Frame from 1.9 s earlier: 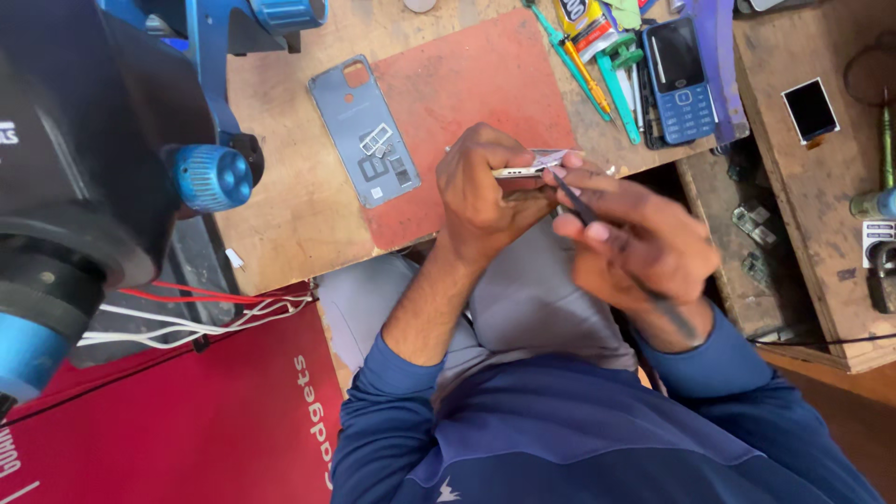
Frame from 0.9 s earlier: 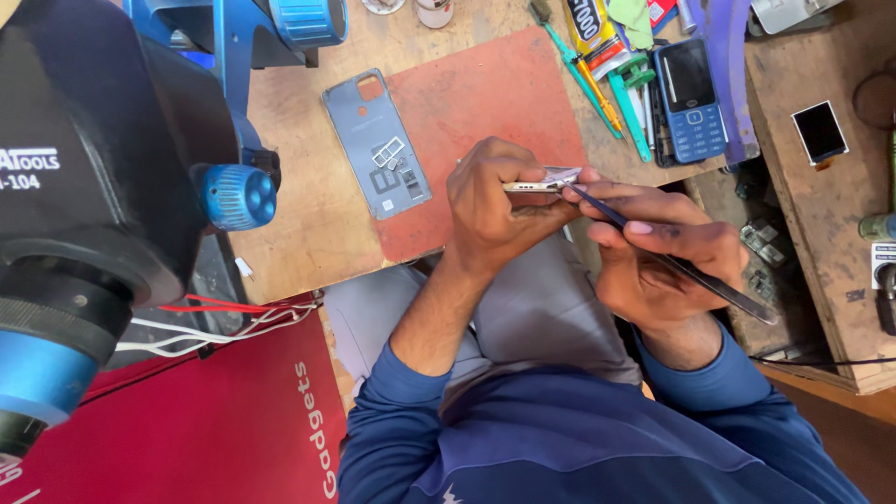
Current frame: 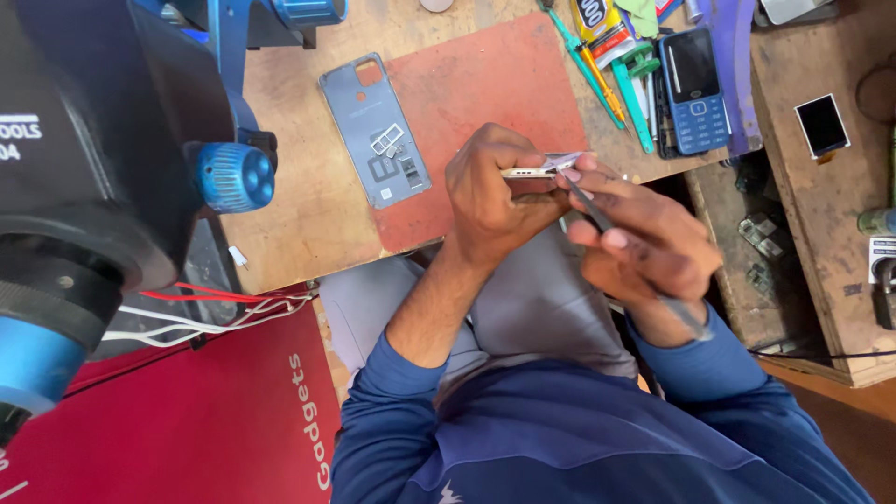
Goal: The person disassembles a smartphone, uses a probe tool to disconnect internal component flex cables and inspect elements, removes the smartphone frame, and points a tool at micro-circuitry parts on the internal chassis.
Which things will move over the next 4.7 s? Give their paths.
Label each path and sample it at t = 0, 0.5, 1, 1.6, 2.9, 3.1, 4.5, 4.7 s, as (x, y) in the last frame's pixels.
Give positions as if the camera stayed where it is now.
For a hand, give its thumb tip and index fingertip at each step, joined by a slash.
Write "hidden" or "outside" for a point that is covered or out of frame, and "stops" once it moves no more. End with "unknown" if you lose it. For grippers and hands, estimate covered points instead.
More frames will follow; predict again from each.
opened smartphone body: (533, 174) (533, 174) (547, 183) (554, 191) (479, 127) (479, 129) (480, 129) (484, 136)
dark metal tweezers: (630, 253) (610, 251) (677, 205) hidden (679, 133) (678, 148) (618, 177) (643, 154)
white smartphone frame: (536, 168) (533, 170) (547, 176) (557, 184) (479, 125) (479, 126) (480, 124) (484, 132)
left hand: (584, 178)/(524, 154) (585, 180)/(525, 153) (601, 186)/(536, 146) (602, 210)/(520, 156) (513, 135)/(436, 89) (510, 133)/(438, 103) (518, 134)/(440, 108) (521, 141)/(441, 108)
right hand: (564, 220)/(624, 231) (552, 234)/(606, 237) (600, 188)/(648, 185) (669, 207)/(675, 194) (619, 155)/(626, 129) (636, 144)/(643, 131) (592, 163)/(630, 167) (604, 151)/(641, 149)

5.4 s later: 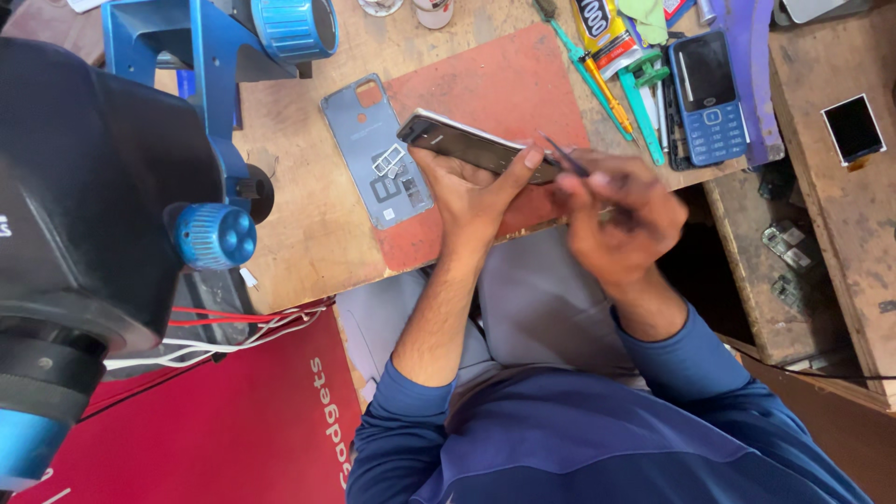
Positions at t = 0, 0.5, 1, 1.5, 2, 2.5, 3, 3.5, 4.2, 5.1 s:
opened smartphone body: (479, 150) (479, 150) (476, 153) (470, 156) (471, 164) (487, 175) (487, 179) (487, 174) (483, 169) (486, 176)
dark metal tweezers: (602, 190) (625, 189) (598, 182) (558, 199) (576, 198) (587, 258) (624, 221) (612, 218) (586, 217) (584, 232)
white smartphone frame: (479, 134) (479, 137) (475, 139) (470, 145) (470, 157) (494, 167) stops
left hand: (529, 155)/(452, 127) (524, 157)/(446, 123) (531, 163)/(457, 128) (533, 161)/(450, 133) (521, 164)/(424, 138) (532, 175)/(438, 159) (530, 184)/(439, 162) (532, 180)/(442, 158) (524, 173)/(434, 160) (532, 170)/(440, 166)
right hand: (564, 174)/(606, 177) (571, 178)/(614, 174) (544, 173)/(591, 166) (510, 187)/(553, 185) (523, 188)/(567, 180) (547, 235)/(588, 243) (571, 207)/(592, 192) (561, 198)/(589, 191) (536, 202)/(563, 197) (533, 215)/(564, 211)

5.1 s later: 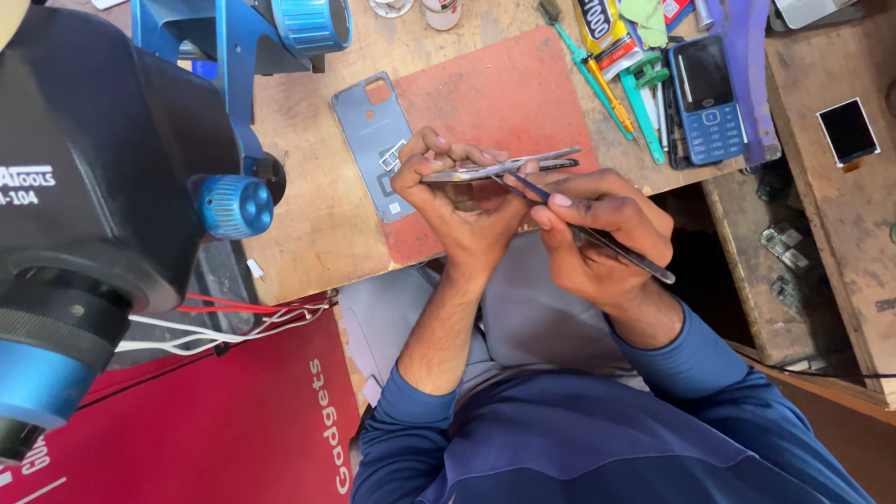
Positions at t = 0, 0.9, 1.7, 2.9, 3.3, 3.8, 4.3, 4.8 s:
dark metal tweezers: (585, 227) (616, 168) (667, 221) (658, 193) (653, 191) (652, 165) (602, 225) (596, 252)
left hand: (535, 168)/(445, 162) (540, 172)/(450, 168) (556, 160)/(475, 158) (540, 162)/(477, 163) (550, 182)/(473, 171) (552, 192)/(473, 179) (545, 173)/(466, 170) (549, 174)/(479, 162)
right hand: (536, 210)/(566, 206) (565, 174)/(581, 169) (612, 206)/(645, 196) (593, 186)/(636, 179) (585, 190)/(633, 182) (586, 177)/(627, 165) (562, 210)/(613, 209) (550, 212)/(579, 226)

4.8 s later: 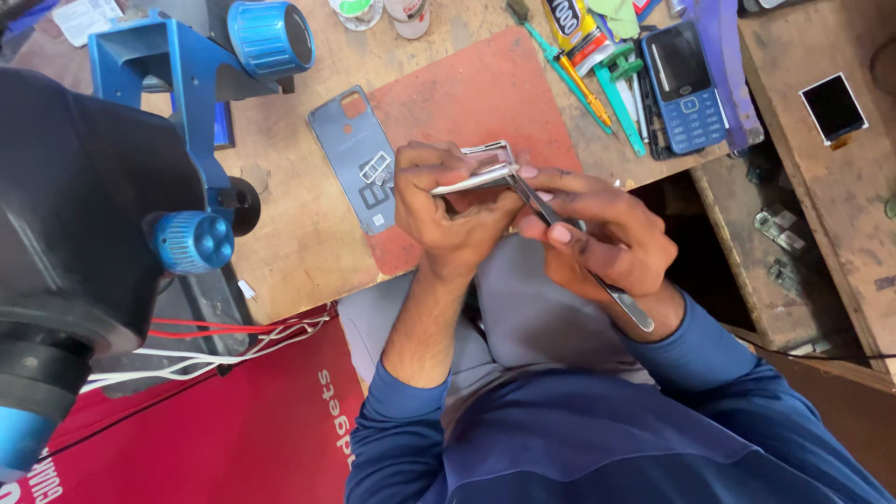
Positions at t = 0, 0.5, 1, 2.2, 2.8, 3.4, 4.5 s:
opened smartphone body: (475, 179) (496, 176) (489, 183) (497, 175) (485, 169) (467, 173) (443, 241)
dark metal tweezers: (581, 251) (617, 175) (589, 247) (580, 238) (558, 250) (548, 334) (564, 93)
white smartphone frame: (477, 167) (496, 164) (491, 171) (499, 164) (489, 159) (467, 169) (443, 241)
left hand: (532, 174)/(459, 168) (539, 173)/(476, 164) (546, 187)/(477, 170) (551, 192)/(480, 154) (539, 174)/(475, 147) (514, 160)/(437, 147) (370, 213)/(420, 147)
right hand: (532, 213)/(561, 226) (552, 182)/(585, 166) (528, 215)/(567, 211) (542, 214)/(532, 200) (511, 201)/(531, 200) (519, 275)/(539, 248) (572, 125)/(580, 102)

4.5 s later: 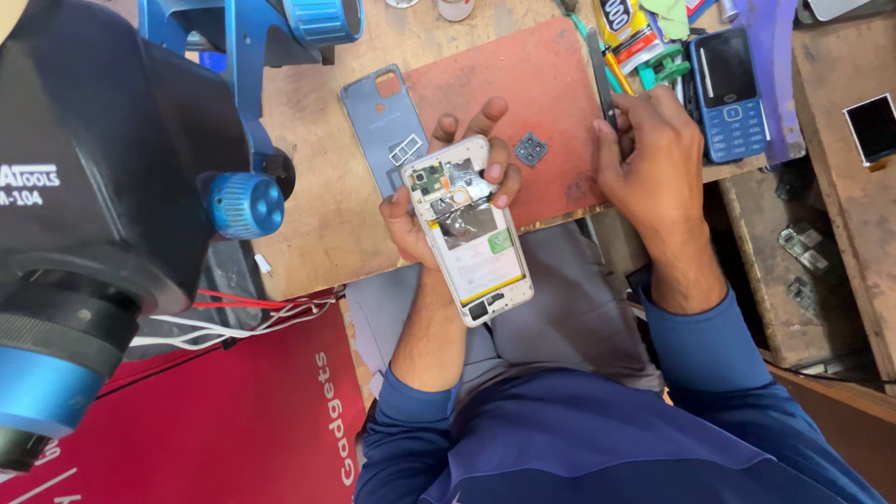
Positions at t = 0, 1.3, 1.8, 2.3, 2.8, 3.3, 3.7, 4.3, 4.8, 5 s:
opened smartphone body: (466, 231) (442, 311) (446, 213) (515, 145) (503, 142) (537, 158) (478, 133) (450, 126) (416, 148) (452, 157)
dark metal tweezers: (605, 91) (575, 100) (575, 100) (575, 100) (575, 100) (575, 100) (575, 100) (575, 100) (575, 100) (585, 108)
white smartphone frame: (466, 231) (442, 311) (449, 213) (518, 136) (508, 125) (553, 144) (480, 130) (450, 126) (416, 148) (453, 155)
small black camera cover: (529, 148) (458, 154) (438, 158) (419, 163) (419, 163) (419, 163) hidden hidden hidden hidden
left hand: (395, 196)/(452, 133) (367, 261)/(429, 208) (472, 248)/(401, 137) (559, 186)/(492, 75) (545, 177)/(482, 79) (586, 184)/(542, 99) (430, 180)/(416, 128) (418, 64)/(449, 35) (387, 147)/(401, 101) (428, 154)/(396, 104)
right hand: (602, 125)/(613, 102) (468, 162)/(478, 146) (524, 142)/(520, 124) (550, 177)/(542, 158) (540, 154)/(532, 140) (543, 192)/(552, 123) (535, 194)/(529, 148) (498, 184)/(515, 128) (538, 163)/(552, 141) (583, 149)/(592, 123)

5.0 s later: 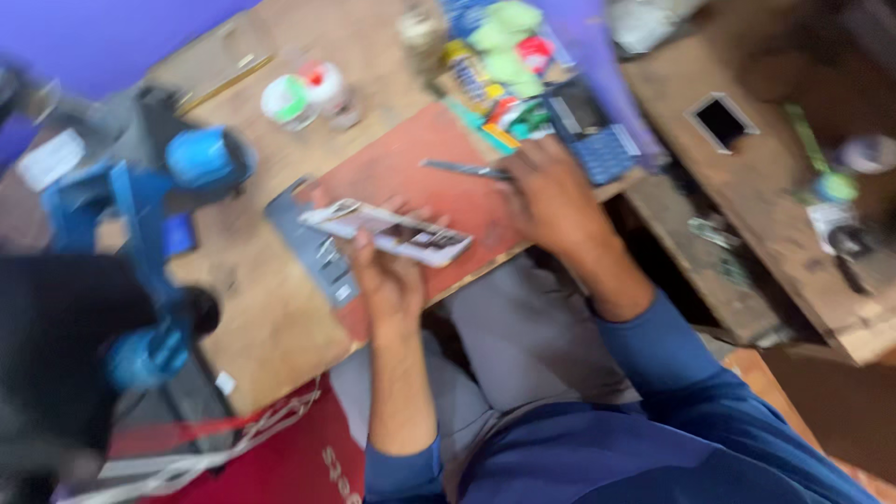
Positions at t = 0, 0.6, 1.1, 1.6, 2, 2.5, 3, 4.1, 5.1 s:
opened smartphone body: (389, 232) (404, 218) (401, 220) (403, 224) (406, 220) (405, 224) (406, 223) (412, 224) (403, 233)
dark metal tweezers: (473, 169) (555, 178) (534, 192) (516, 193) (519, 198) (525, 198) (529, 202) (526, 175) (506, 205)
white smartphone frame: (389, 231) (403, 213) (399, 215) (402, 218) (407, 213) (406, 216) (408, 216) (409, 213) (404, 167)
left hand: (362, 238)/(328, 200) (417, 211)/(330, 209) (418, 212)/(331, 214) (428, 213)/(340, 215) (432, 211)/(345, 214) (431, 213)/(344, 219) (434, 212)/(347, 218) (429, 214)/(345, 226) (373, 224)/(325, 194)
right hand: (503, 194)/(502, 170) (512, 182)/(550, 146) (500, 200)/(532, 183) (496, 204)/(521, 188) (498, 200)/(521, 186) (498, 208)/(521, 193) (500, 206)/(523, 191) (493, 184)/(511, 171) (483, 177)/(483, 175)

